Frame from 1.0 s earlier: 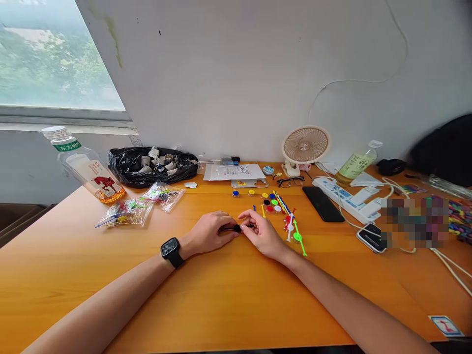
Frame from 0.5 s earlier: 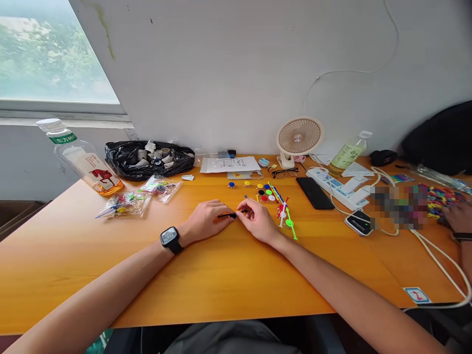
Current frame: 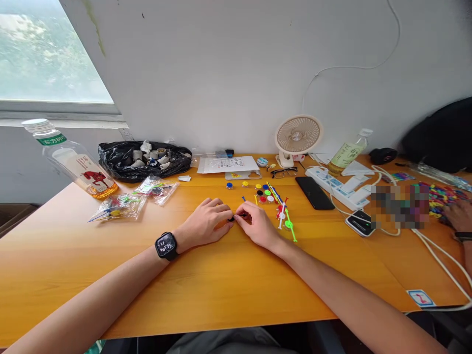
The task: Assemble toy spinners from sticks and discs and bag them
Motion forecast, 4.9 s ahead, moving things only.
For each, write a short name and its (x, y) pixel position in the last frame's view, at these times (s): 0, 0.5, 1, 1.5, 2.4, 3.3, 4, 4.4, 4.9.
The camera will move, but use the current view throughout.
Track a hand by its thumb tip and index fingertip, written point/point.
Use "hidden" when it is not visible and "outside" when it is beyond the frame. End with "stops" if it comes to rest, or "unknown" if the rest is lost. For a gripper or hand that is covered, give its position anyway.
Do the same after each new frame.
yellow plastic stick: (256, 200) (257, 208) (258, 215) (249, 206) (252, 207) (266, 186) (235, 150) (231, 149) (228, 155)
blue plastic stick: (244, 200) (244, 200) (244, 200) (244, 200) (254, 196) (267, 169) (240, 140) (220, 143) (222, 147)
left hand: (233, 222)/(231, 222) (222, 218)/(230, 209) (210, 201)/(215, 201) (212, 203)/(217, 206) (214, 206)/(219, 207) (215, 206)/(219, 207) (243, 158)/(246, 160) (243, 159)/(245, 171) (233, 157)/(236, 164)
right hand: (236, 215)/(236, 219) (238, 212)/(236, 205) (253, 200)/(253, 203) (253, 202)/(252, 205) (260, 205)/(260, 205) (266, 184)/(269, 189) (237, 157)/(241, 163) (239, 162)/(237, 168) (239, 164)/(236, 166)

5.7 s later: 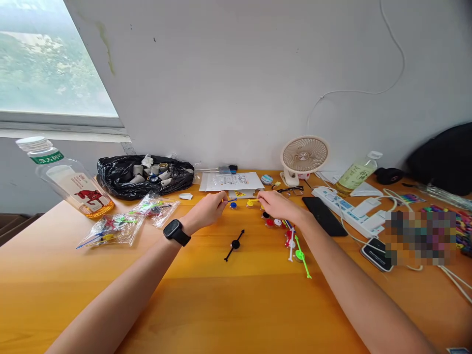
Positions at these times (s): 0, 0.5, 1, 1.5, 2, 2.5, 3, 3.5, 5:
black toy spinner: (235, 245) (235, 245) (235, 245) (235, 245) (236, 245) (249, 242) (285, 249) stops
yellow plastic stick: (254, 200) (256, 202) (256, 203) (247, 219) (247, 223) (247, 228) (254, 231) (238, 220) (238, 219)
blue plastic stick: (227, 202) (228, 203) (227, 204) (225, 210) (223, 222) (224, 224) (224, 225) (225, 229) (228, 230)
blue disc: (233, 206) (233, 206) (233, 205) (230, 212) (228, 224) (230, 227) (230, 229) (231, 235) (234, 236)
yellow disc: (250, 204) (250, 204) (250, 205) (241, 223) (240, 224) (239, 225) (239, 225) (239, 225) hidden
left hand: (225, 201)/(226, 206) (225, 202)/(226, 206) (224, 203)/(225, 206) (221, 208)/(221, 212) (214, 220)/(217, 225) (218, 222)/(218, 226) (217, 221)/(219, 226) (219, 223)/(224, 229) (233, 233)/(238, 235)
right hand: (261, 199)/(260, 205) (263, 202)/(263, 208) (262, 202)/(262, 208) (255, 218)/(258, 224) (246, 237)/(246, 243) (254, 241)/(255, 238) (262, 235)/(272, 234) (246, 227)/(241, 226) (245, 236)/(246, 235)

